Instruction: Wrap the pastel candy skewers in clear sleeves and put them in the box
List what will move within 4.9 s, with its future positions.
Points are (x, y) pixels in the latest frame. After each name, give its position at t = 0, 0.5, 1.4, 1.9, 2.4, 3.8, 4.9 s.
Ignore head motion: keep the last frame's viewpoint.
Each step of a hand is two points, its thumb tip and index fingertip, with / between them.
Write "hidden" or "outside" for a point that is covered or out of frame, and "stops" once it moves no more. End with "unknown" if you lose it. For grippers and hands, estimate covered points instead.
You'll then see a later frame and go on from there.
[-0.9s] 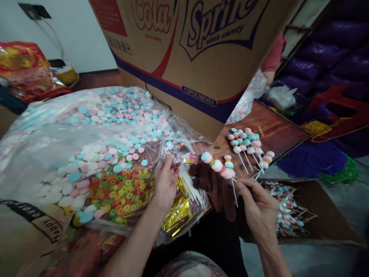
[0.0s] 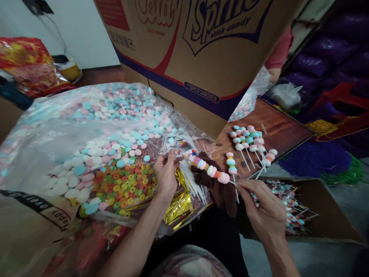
pastel candy skewer with blue tip and pink base: (213, 172) (215, 168) (213, 168) (212, 172) (204, 169) (184, 161) (172, 153)
clear printed candy sleeve: (186, 155) (187, 157) (189, 156) (194, 160) (200, 166) (184, 157) (174, 150)
left hand: (176, 149)/(174, 154) (176, 149)/(173, 153) (179, 150)/(176, 151) (181, 150)/(178, 151) (186, 154)/(185, 153) (196, 168)/(201, 167) (173, 162)/(174, 167)
right hand: (240, 187)/(236, 187) (239, 182)/(238, 184) (236, 185)/(236, 186) (234, 185)/(233, 186) (226, 184)/(223, 188) (196, 178)/(194, 181) (193, 178)/(190, 182)

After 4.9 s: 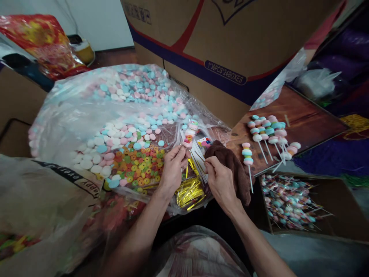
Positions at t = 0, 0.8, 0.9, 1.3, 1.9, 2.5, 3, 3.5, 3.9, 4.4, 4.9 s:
pastel candy skewer with blue tip and pink base: (190, 136) (211, 143) (212, 144) (214, 145) (211, 144) (217, 143) (221, 135) hidden hidden hidden hidden
clear printed candy sleeve: (190, 134) (213, 142) (213, 142) (215, 142) (213, 140) (216, 139) (220, 132) hidden hidden hidden hidden
gold twist tie: hidden (204, 156) (205, 158) (207, 158) (212, 159) (219, 160) (224, 154) hidden hidden hidden hidden
brown cloth: (234, 168) (234, 168) (234, 168) (234, 168) (234, 168) (234, 168) (234, 168) (238, 166) (229, 163) (225, 160) (226, 158)
left hand: (189, 146)/(189, 151) (206, 152)/(202, 160) (207, 153)/(202, 159) (211, 153)/(207, 158) (212, 157)/(208, 154) (213, 142)/(221, 152) (230, 156)/(228, 154) (220, 151)/(218, 149) (224, 151)/(222, 158) (199, 136)/(198, 132) (206, 135)/(207, 138)
right hand: (208, 163)/(203, 167) (209, 157)/(210, 161) (210, 159)/(211, 161) (212, 158)/(215, 164) (221, 159)/(216, 156) (227, 158)/(224, 162) (236, 161)/(226, 164) (298, 189)/(291, 186) (231, 159)/(225, 152) (235, 158)/(237, 164) (232, 151)/(231, 147)

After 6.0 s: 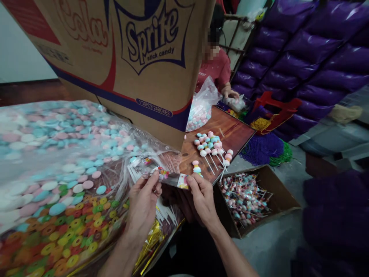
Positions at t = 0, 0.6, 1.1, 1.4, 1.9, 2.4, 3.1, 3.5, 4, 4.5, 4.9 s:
clear printed candy sleeve: (173, 178) (166, 174) (152, 174) (149, 177) (156, 180) (156, 180) (156, 179) (153, 181) (148, 182) (148, 181) (145, 185)
pastel candy skewer with blue tip and white base: hidden hidden (189, 170) (181, 183) (179, 187) (176, 185) (167, 187) (162, 189) (155, 189) (153, 188) (151, 190)
left hand: (162, 172)/(154, 176) (150, 166)/(148, 170) (135, 167)/(135, 171) (133, 170)/(135, 174) (136, 171)/(136, 175) unknown
right hand: (189, 176)/(194, 190) (207, 159)/(208, 159) (207, 185)/(205, 184) (205, 198)/(201, 197) (202, 199)/(199, 200) (197, 200)/(194, 203) (190, 203)/(186, 206) (179, 203)/(177, 210) (172, 210)/(166, 212) (165, 209)/(165, 212) (169, 204)/(166, 209)

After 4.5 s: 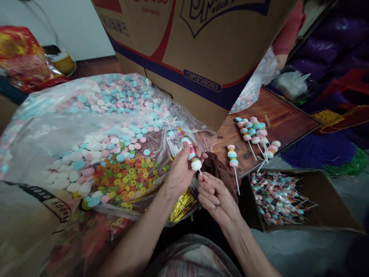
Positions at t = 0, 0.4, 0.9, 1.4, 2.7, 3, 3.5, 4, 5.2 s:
clear printed candy sleeve: (189, 149) (186, 152) (183, 155) (183, 157) (188, 143) (183, 142) (176, 147) (161, 139) (190, 140)
pastel candy skewer with blue tip and white base: (193, 156) (190, 158) (189, 161) (188, 162) (188, 143) (183, 142) (176, 147) (161, 141) (190, 142)
left hand: (188, 140)/(197, 146) (187, 137)/(191, 141) (177, 135)/(181, 143) (182, 139)/(185, 148) (197, 145)/(201, 152) (197, 152)/(204, 156) (186, 157)/(189, 155) (170, 148)/(167, 155) (189, 159)/(184, 157)
right hand: (203, 176)/(202, 179) (206, 174)/(201, 177) (209, 175)/(205, 180) (206, 176)/(202, 178) (199, 174)/(198, 184) (196, 169)/(197, 180) (188, 166)/(190, 176) (190, 176)/(189, 177) (191, 158)/(194, 158)

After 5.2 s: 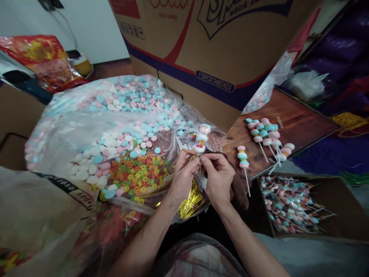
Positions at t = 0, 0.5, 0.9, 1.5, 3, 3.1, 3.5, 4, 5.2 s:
clear printed candy sleeve: (202, 138) (210, 142) (215, 145) (213, 141) hidden hidden hidden hidden hidden
pastel candy skewer with blue tip and white base: (201, 141) (209, 144) (214, 147) (213, 143) hidden hidden hidden hidden hidden
gold twist tie: (195, 155) (199, 159) (206, 161) (211, 164) hidden hidden hidden hidden hidden
clear printed candy sleeve: hidden hidden hidden hidden (196, 143) (198, 143) (208, 149) (214, 151) (196, 146)
left hand: (201, 157)/(195, 155) (202, 155)/(194, 165) (207, 159)/(207, 163) (212, 160)/(207, 162) (196, 137)/(194, 140) (197, 135)/(195, 138) (211, 148)/(203, 156) (211, 145)/(205, 147) (183, 138)/(181, 144)
right hand: (202, 156)/(205, 156) (205, 160)/(206, 164) (211, 162)/(214, 168) (217, 164)/(207, 161) (266, 175)/(265, 172) (248, 169)/(244, 166) (217, 150)/(214, 154) (229, 150)/(227, 164) (252, 169)/(248, 170)

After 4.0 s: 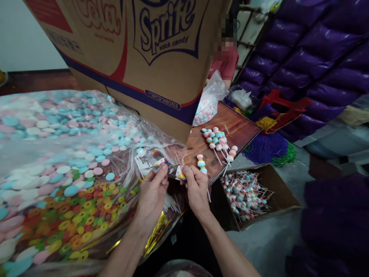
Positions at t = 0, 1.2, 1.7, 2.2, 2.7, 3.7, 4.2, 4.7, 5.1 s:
clear printed candy sleeve: (172, 170) (155, 167) (154, 168) (154, 168) (159, 171) (156, 168) (157, 169) (157, 170) (161, 171)
pastel candy skewer with pink ends and orange rings: hidden (193, 159) (185, 177) (183, 181) (186, 181) (189, 177) (184, 178) (183, 181) (180, 180)
left hand: (167, 165)/(164, 167) (138, 161)/(139, 168) (137, 162)/(140, 169) (138, 161)/(139, 169) (145, 161)/(145, 167) (140, 161)/(142, 168) (141, 163)/(143, 169) (141, 164)/(142, 171) (146, 164)/(146, 166)
right hand: (185, 166)/(186, 180) (209, 179)/(207, 180) (210, 193)/(206, 194) (213, 193)/(210, 195) (216, 189)/(215, 191) (213, 188)/(212, 190) (214, 197)/(210, 197) (214, 201)/(211, 200) (209, 192)/(206, 193)

